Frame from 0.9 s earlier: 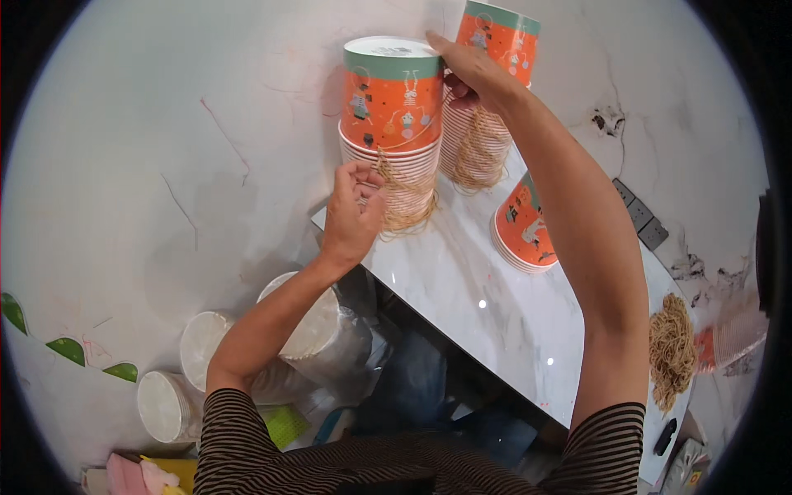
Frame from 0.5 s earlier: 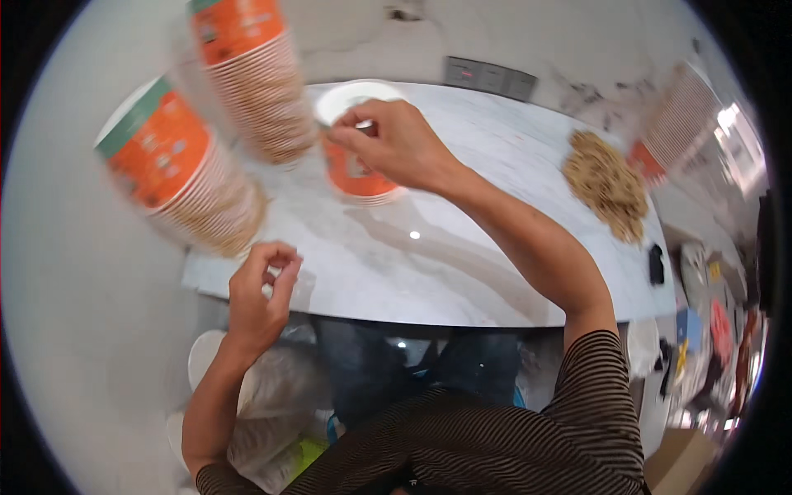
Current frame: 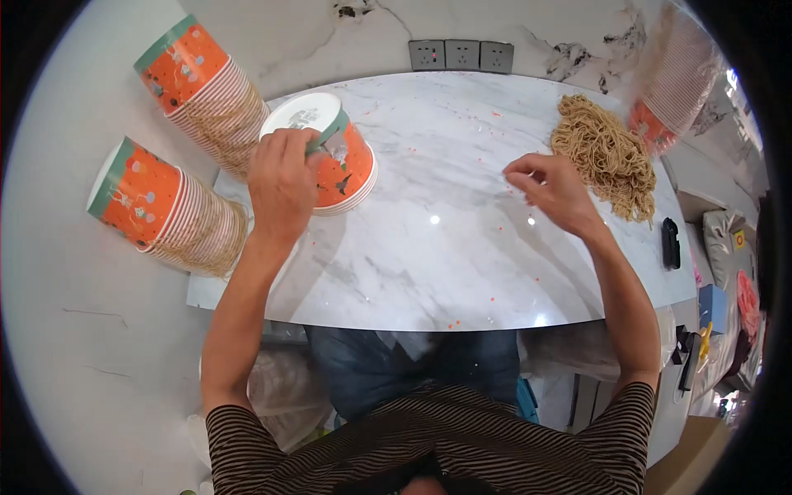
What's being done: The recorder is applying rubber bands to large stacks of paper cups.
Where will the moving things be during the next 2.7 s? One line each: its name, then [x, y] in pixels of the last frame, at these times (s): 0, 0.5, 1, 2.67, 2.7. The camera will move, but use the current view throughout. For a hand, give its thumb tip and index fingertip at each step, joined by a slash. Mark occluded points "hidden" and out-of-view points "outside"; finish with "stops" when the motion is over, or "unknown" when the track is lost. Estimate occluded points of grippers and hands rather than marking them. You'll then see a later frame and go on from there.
short stack of orange paper cups: [327, 155] [338, 149] [343, 116] [350, 124] [350, 124]
single orange paper cup: hidden hidden [426, 113] [468, 148] [468, 148]
left hand: [319, 156]/[316, 132] [275, 134]/[275, 126] [278, 120]/[286, 118] [462, 189]/[468, 181] [464, 189]/[470, 180]
right hand: [510, 177]/[509, 177] [392, 153]/[388, 163] [451, 104]/[445, 111] [641, 166]/[642, 161] [643, 165]/[644, 160]

